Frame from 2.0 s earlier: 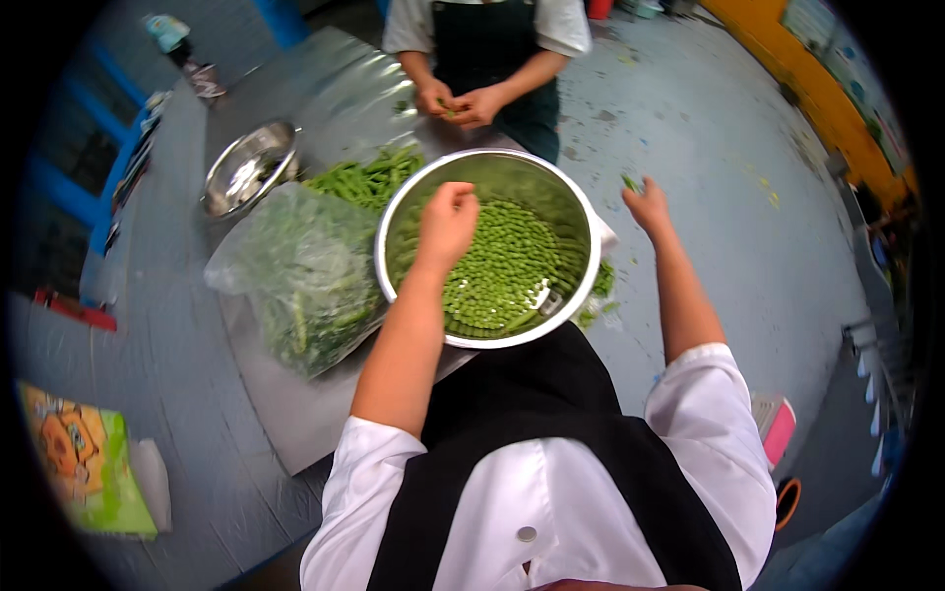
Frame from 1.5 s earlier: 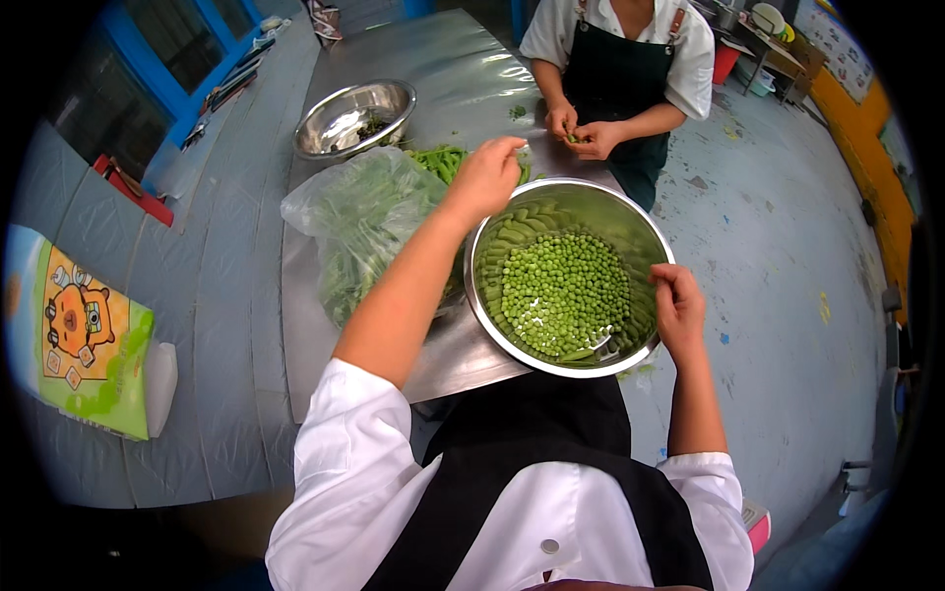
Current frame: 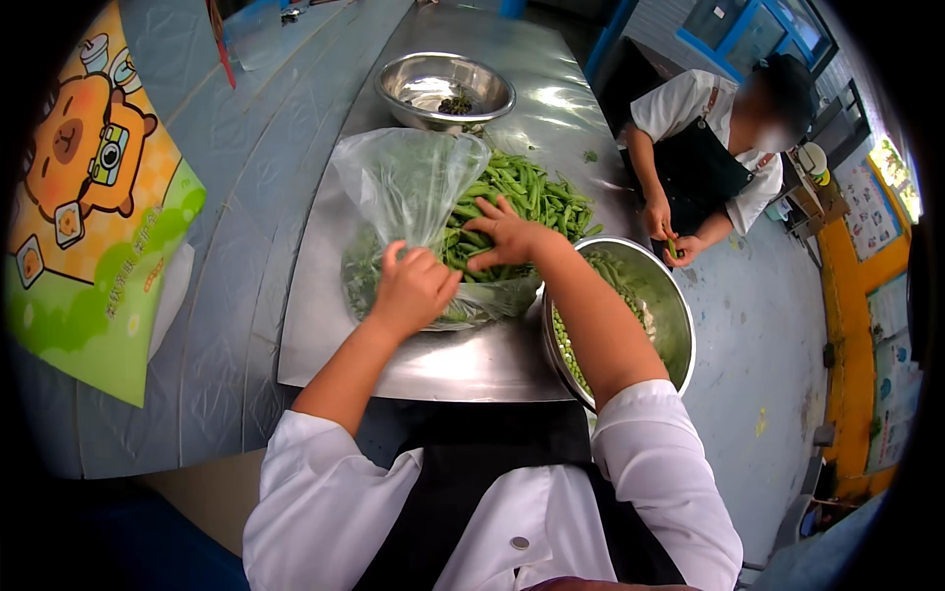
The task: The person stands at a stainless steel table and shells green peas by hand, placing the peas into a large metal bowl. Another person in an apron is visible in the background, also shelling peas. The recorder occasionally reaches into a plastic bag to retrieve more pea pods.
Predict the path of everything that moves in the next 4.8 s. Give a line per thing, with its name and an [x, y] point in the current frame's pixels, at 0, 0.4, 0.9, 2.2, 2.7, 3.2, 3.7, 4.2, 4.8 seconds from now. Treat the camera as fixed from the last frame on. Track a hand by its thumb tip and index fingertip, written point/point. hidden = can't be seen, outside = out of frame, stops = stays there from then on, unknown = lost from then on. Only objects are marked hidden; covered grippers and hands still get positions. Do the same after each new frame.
clear plastic bag of pea pods: [413, 229] [455, 250] stops
bunch of green pea pods: [499, 210] [506, 204] [500, 215] [520, 168] [548, 89] [670, 148] [652, 331] [622, 354] [622, 354]
long green pea pod: hidden hidden hidden hidden hidden hidden [525, 348] [525, 348] [496, 337]
left hand: [454, 284]/[444, 285] [483, 242]/[477, 220] [478, 238]/[483, 196] [507, 193]/[510, 144] [533, 119]/[534, 64] [641, 176]/[649, 105] [635, 352]/[646, 299] [518, 315]/[519, 304] [470, 346]/[479, 327]
right hand: [483, 260]/[470, 224] [522, 226]/[527, 175] [507, 233]/[509, 191] [525, 200]/[530, 154] [558, 126]/[568, 68] [668, 193]/[689, 125] [650, 353]/[667, 308] [680, 345]/[683, 328] [607, 333]/[598, 325]

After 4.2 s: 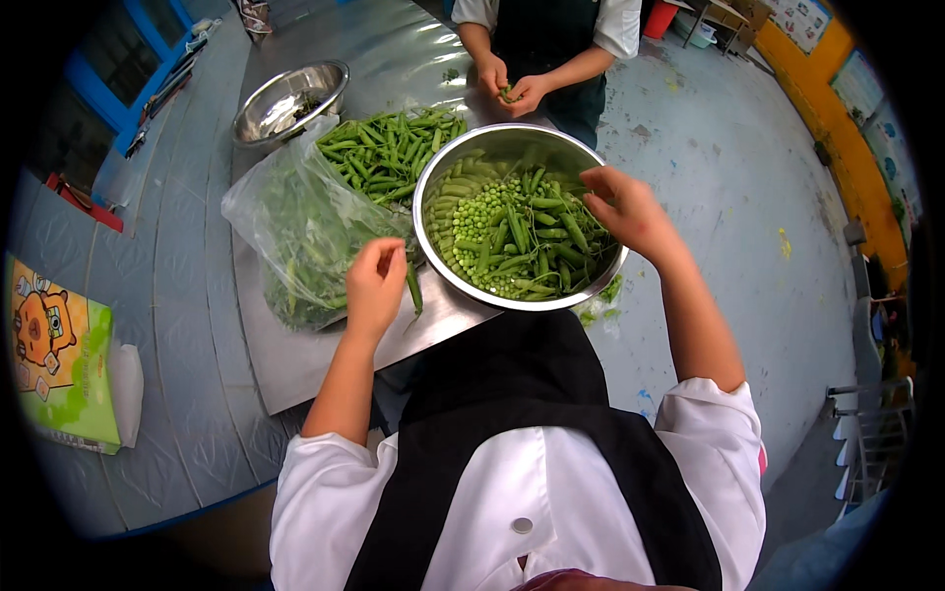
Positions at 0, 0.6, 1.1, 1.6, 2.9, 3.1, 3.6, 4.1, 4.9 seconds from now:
green pea pod: hidden hidden hidden hidden [509, 215] [499, 222] [497, 248] [649, 142] hidden
left hand: [404, 255]/[403, 245] [400, 304]/[400, 283] [427, 214]/[426, 200] [461, 204]/[464, 195] [460, 203]/[455, 182] [458, 205]/[453, 183] [459, 205]/[452, 184] [448, 209]/[444, 190] [502, 152]/[506, 159]
right hand: [591, 199]/[589, 181] [523, 227]/[511, 223] [579, 208]/[575, 195] [525, 239]/[528, 231] [513, 231]/[519, 222] [508, 237]/[514, 225] [503, 248]/[510, 237] [638, 152]/[652, 155] [517, 163]/[514, 147]

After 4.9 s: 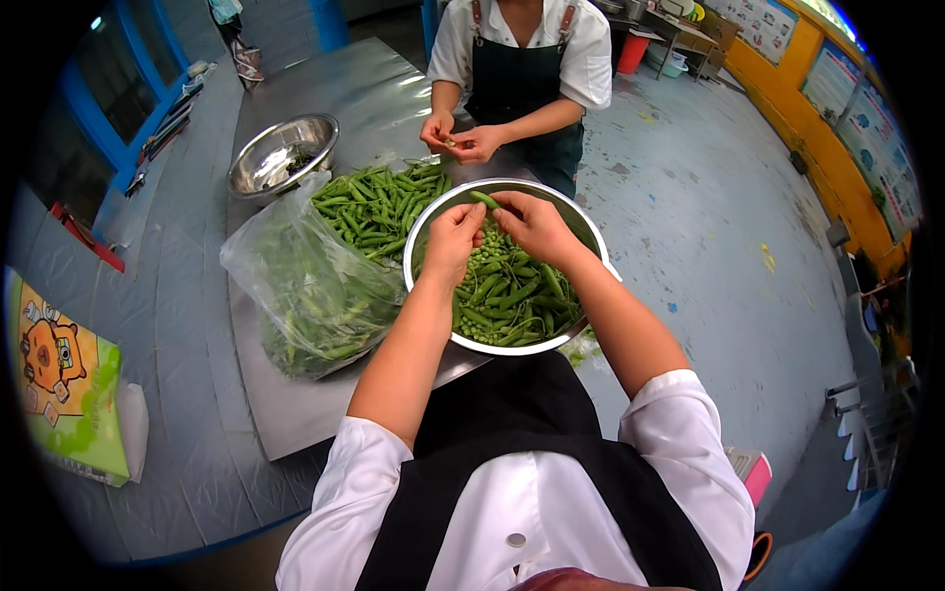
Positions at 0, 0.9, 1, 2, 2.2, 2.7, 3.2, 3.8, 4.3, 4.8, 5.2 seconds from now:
green pea pod: [486, 201] [475, 211] [470, 215] [491, 229] [496, 230] [496, 228] [496, 226] [497, 224] [506, 226] hidden hidden
green pea pod: hidden hidden hidden hidden hidden hidden hidden hidden hidden [503, 248] [488, 216]
left hand: [482, 207]/[487, 213] [470, 211]/[465, 219] [466, 217]/[461, 223] [483, 222]/[481, 230] [498, 230]/[493, 240] [498, 231]/[498, 231] [494, 231]/[498, 232] [498, 229]/[487, 236] [490, 242]/[492, 234] [456, 211]/[460, 214] [479, 214]/[484, 223]
right hand: [497, 216]/[494, 201] [494, 233]/[485, 206] [492, 236]/[481, 211] [500, 235]/[497, 231] [504, 227]/[501, 227] [506, 224]/[501, 216] [507, 220]/[499, 216] [503, 224]/[495, 218] [524, 209]/[515, 205] [498, 248]/[509, 244] [497, 234]/[505, 220]

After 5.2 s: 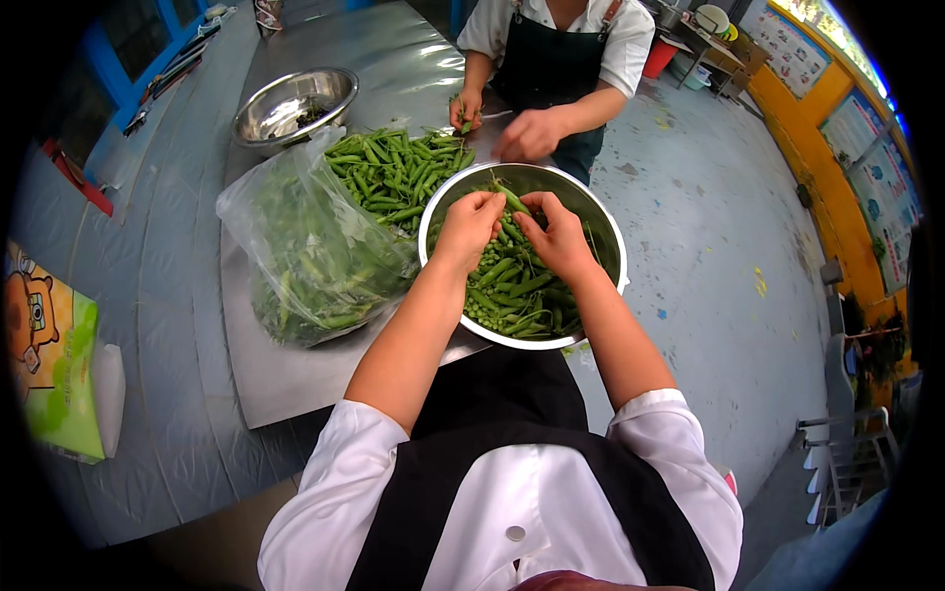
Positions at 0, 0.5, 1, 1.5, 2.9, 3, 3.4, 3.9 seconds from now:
green pea pod: [511, 198] [509, 200] [502, 200] [517, 206] [503, 213] [504, 213] [517, 218] [673, 251]
left hand: [502, 195]/[505, 204] [496, 191]/[501, 201] [493, 199]/[500, 203] [504, 193]/[506, 202] [498, 201]/[494, 204] [495, 201]/[494, 201] [508, 216]/[511, 206] [485, 206]/[487, 190]
right hand: [519, 218]/[528, 204] [516, 222]/[518, 196] [513, 213]/[512, 223] [534, 198]/[523, 216] [513, 237]/[508, 220] [518, 227]/[513, 209] [520, 222]/[517, 201] [674, 239]/[673, 240]

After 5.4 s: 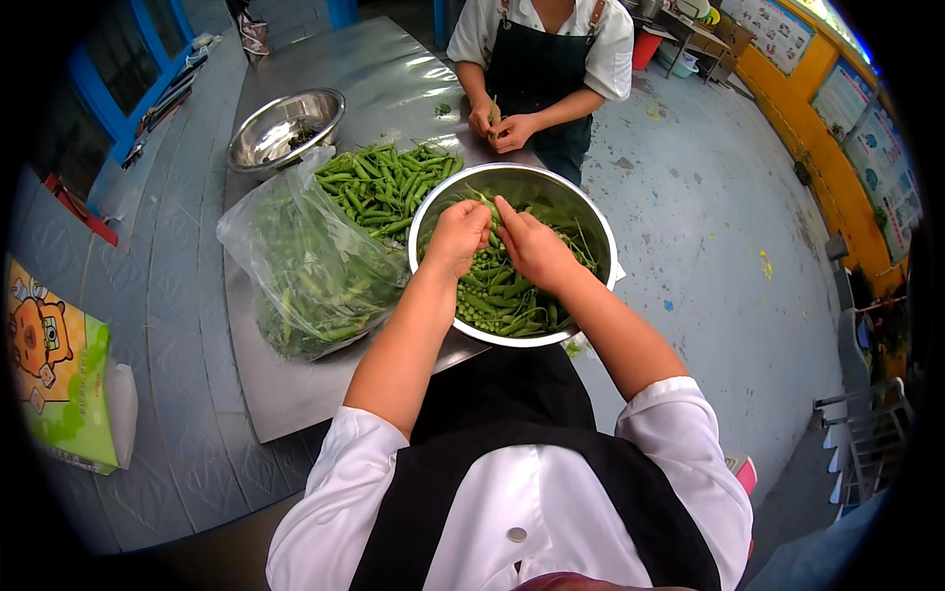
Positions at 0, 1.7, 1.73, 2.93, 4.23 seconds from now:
green pea pod: [489, 208] [464, 194] [465, 197] hidden hidden
left hand: [488, 213]/[490, 218] [444, 190]/[448, 197] [442, 190]/[446, 196] [423, 181]/[427, 183] [453, 185]/[463, 186]
right hand: [502, 232]/[500, 202] [472, 207]/[472, 208] [472, 210]/[472, 210] [452, 260]/[465, 251] [483, 211]/[486, 195]

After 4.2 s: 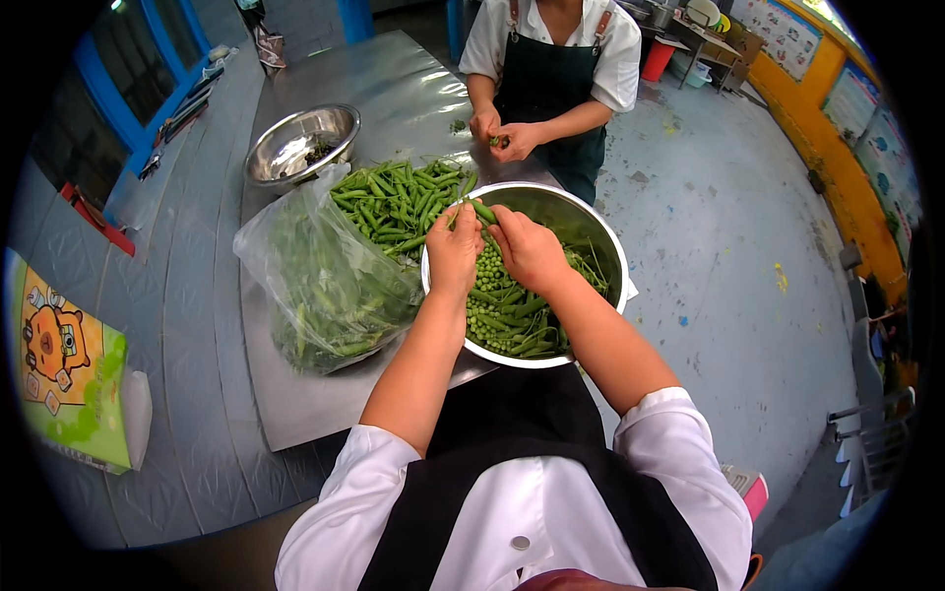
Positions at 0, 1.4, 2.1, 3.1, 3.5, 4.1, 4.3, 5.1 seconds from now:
green pea pod: [481, 211] [488, 220] [495, 225] [501, 220] [491, 226] [489, 232] [496, 234] [494, 241]
left hand: [464, 206]/[475, 206] [472, 204]/[484, 212] [487, 215]/[490, 221] [492, 215]/[500, 214] [489, 219]/[490, 217] [481, 222]/[481, 224] stops
right hand: [494, 232]/[496, 216] [505, 214]/[497, 227] [498, 217]/[496, 231] [509, 211]/[500, 226] [496, 220]/[494, 236] [490, 239]/[485, 242] [491, 245]/[484, 243] [492, 254]/[483, 245]

